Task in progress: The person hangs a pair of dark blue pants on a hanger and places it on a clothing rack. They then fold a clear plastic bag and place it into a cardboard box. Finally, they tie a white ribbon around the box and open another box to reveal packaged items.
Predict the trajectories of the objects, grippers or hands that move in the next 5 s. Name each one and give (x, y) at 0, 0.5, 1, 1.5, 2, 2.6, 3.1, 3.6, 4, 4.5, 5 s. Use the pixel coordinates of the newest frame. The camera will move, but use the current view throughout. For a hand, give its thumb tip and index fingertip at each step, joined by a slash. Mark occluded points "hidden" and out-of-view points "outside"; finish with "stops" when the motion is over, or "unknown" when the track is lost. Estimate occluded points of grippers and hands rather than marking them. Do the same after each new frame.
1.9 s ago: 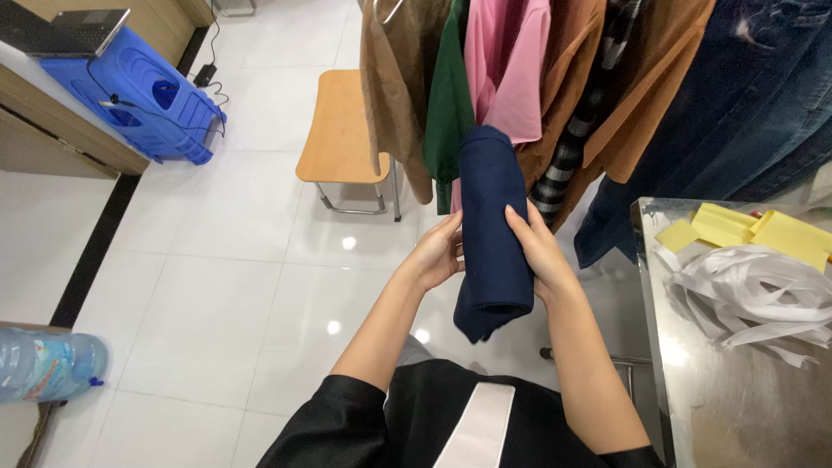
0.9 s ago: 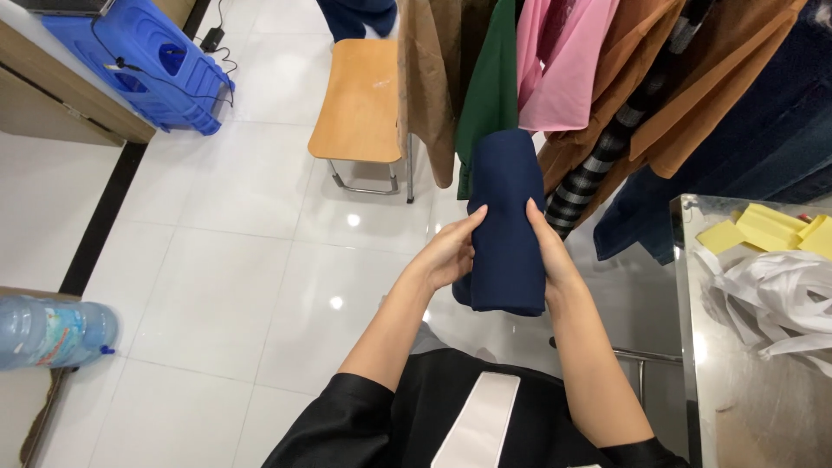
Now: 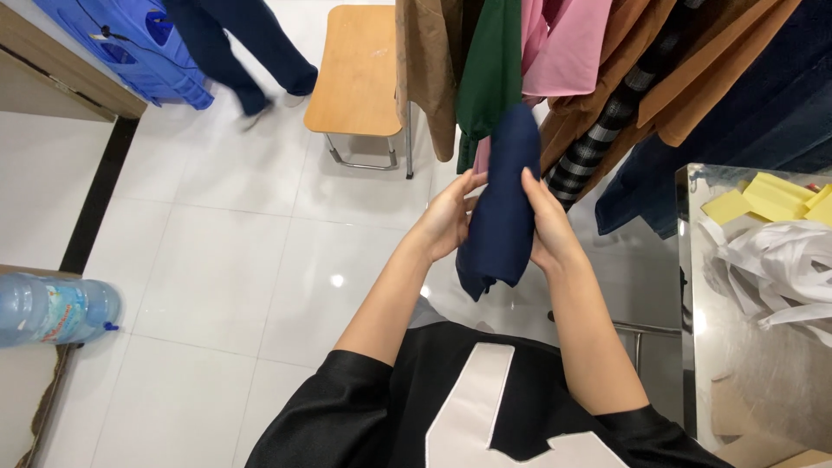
dark blue pants with white stripes: (501, 208) (516, 217) (533, 207) (533, 168) (552, 144) (499, 134) (405, 100) (304, 81) (315, 98) (391, 146) (376, 157)
silver wire hanger: outside outside outside outside outside outside outside outside outside (527, 91) (568, 125)
left hand: (473, 170)/(492, 176) (514, 204)/(496, 197) (527, 226)/(530, 161) (531, 195)/(523, 118) (542, 173)/(546, 107) (397, 49)/(383, 31) (342, 10)/outside outside outside (410, 78)/(416, 74) (365, 87)/(387, 85)
right hand: (525, 175)/(517, 166) (555, 173)/(524, 167) (573, 161)/(548, 155) (496, 199)/(579, 116) (554, 141)/(594, 89) (638, 108)/(649, 56) outside outside outside (544, 104)/(571, 86) (676, 81)/(652, 127)

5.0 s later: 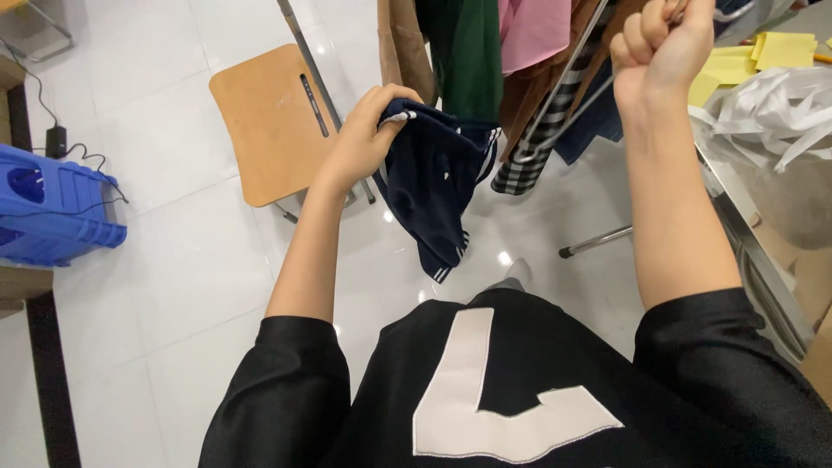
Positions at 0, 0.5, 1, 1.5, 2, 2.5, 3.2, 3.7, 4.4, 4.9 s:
dark blue pants with white stripes: (437, 182) (413, 182) (403, 185) (400, 166) (432, 166) (406, 179) (331, 199) (348, 155) (321, 0) outside
silver wire hanger: (591, 65) (506, 59) (478, 96) (498, 101) (503, 97) (439, 122) (332, 112) (302, 3) outside outside
left hand: (393, 121)/(420, 107) (381, 143)/(403, 116) (329, 149)/(326, 129) (318, 123)/(316, 107) (304, 124)/(309, 111) (318, 128)/(320, 113) (278, 105)/(278, 105) outside outside (387, 77)/(374, 51)
right hand: outside/(677, 31) (513, 66)/(512, 103) (525, 70)/(514, 112) (527, 62)/(524, 110) (524, 55)/(525, 107) (432, 98)/(466, 123) (450, 128)/(477, 144) (350, 102)/(325, 74) outside (360, 39)/outside

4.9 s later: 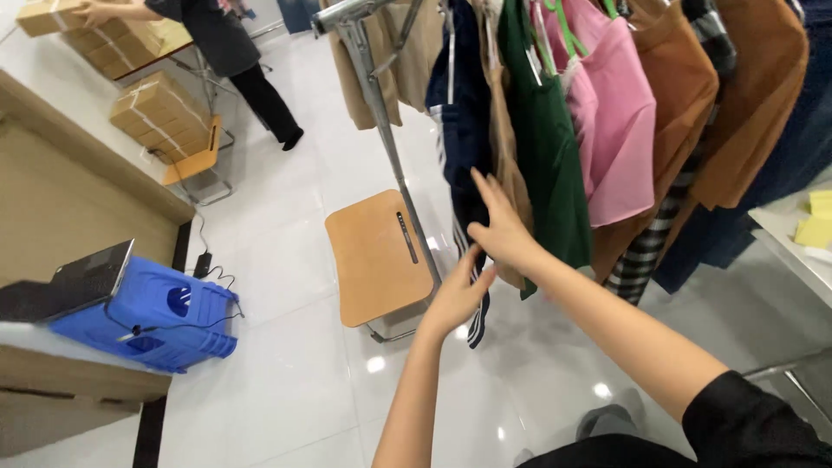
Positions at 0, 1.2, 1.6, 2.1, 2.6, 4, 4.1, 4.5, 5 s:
dark blue pants with white stripes: (465, 156) (509, 310) stops
left hand: (501, 263)/(486, 237) outside outside outside outside outside outside outside outside
right hand: (473, 226)/(474, 166) outside outside outside unknown

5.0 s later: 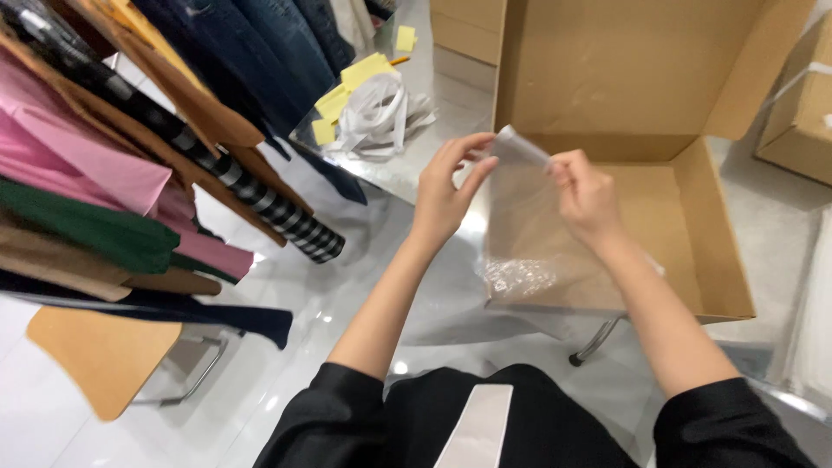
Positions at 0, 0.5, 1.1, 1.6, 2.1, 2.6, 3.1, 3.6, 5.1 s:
clear plastic zip bag: (526, 247) (517, 237) (525, 250) (512, 249) (522, 216) (572, 256) (565, 258) (550, 264) (585, 346)
left hand: (497, 162)/(493, 136) (491, 127)/(491, 130) (497, 121)/(499, 130) (478, 107)/(478, 122) (407, 88)/(412, 95) (475, 194)/(470, 195) (471, 256)/(465, 265) (465, 278)/(461, 272) (474, 279)/(469, 214)
right hand: (557, 165)/(553, 169) (496, 113)/(495, 133) (514, 123)/(523, 143) (493, 128)/(510, 150) (666, 182)/(656, 195) (708, 170)/(696, 182) (678, 222)/(696, 211) (677, 327)/(647, 321) (758, 362)/(780, 324)

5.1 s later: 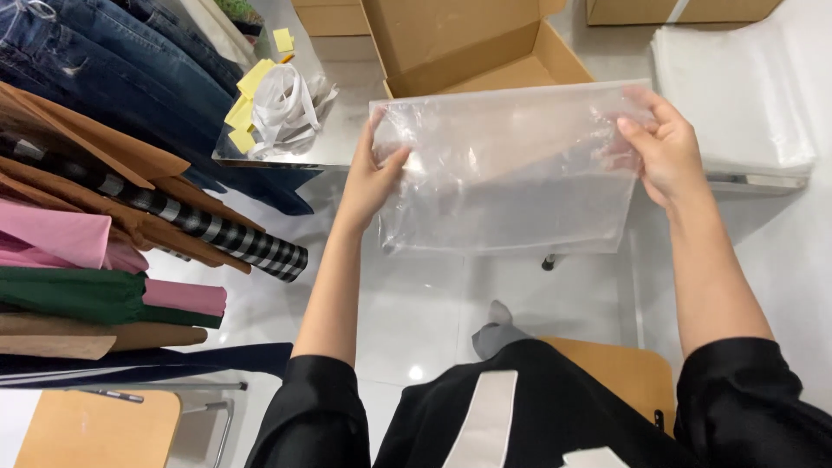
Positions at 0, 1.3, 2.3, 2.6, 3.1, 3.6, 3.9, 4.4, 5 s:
clear plastic zip bag: (510, 169) (490, 194) (606, 139) (697, 81) (711, 94) (710, 90) (717, 86) (736, 76) (724, 90)
left hand: (406, 148)/(383, 107) (405, 225)/(412, 231) (517, 118)/(511, 107) (604, 33)/(597, 24) (671, 89)/(663, 95) (659, 82)/(640, 77) (660, 80)/(653, 84) (667, 82)/(661, 85) (669, 74)/(660, 76)
right hand: (620, 119)/(624, 91) (553, 224)/(563, 210) (709, 187)/(695, 192) (771, 149)/(771, 153) (727, 143)/(714, 157) (712, 141)/(711, 156) (754, 130)/(777, 149) (785, 90)/(806, 82) (722, 66)/(738, 50)

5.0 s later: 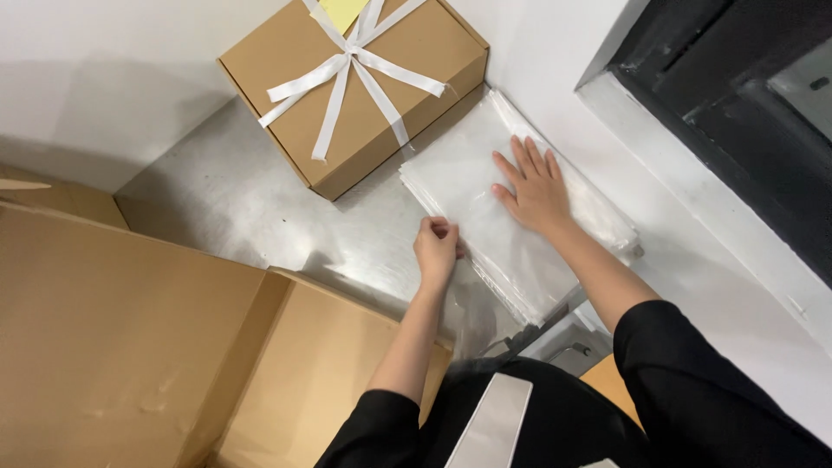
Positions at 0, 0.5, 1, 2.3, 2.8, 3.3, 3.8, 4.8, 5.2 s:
clear plastic zip bag: (514, 214) (519, 212) (521, 203) (526, 203) (522, 204) (525, 207) stops
open cardboard box: (214, 358) (214, 358) (214, 358) (214, 358) (214, 358) (214, 358) (214, 358) (249, 326) (230, 320)
left hand: (453, 226)/(445, 224) (526, 151)/(527, 127) (527, 151)/(528, 124) (534, 154)/(531, 120) (500, 152)/(506, 125) (442, 195)/(429, 170) (288, 331)/(285, 324) outside outside
right hand: (492, 187)/(493, 156) (498, 192)/(507, 155) (527, 202)/(537, 168) (490, 254)/(525, 205) (503, 268)/(541, 223) (504, 276)/(541, 229) (428, 262)/(431, 227) (357, 348)/(350, 330) (246, 326)/(226, 310)

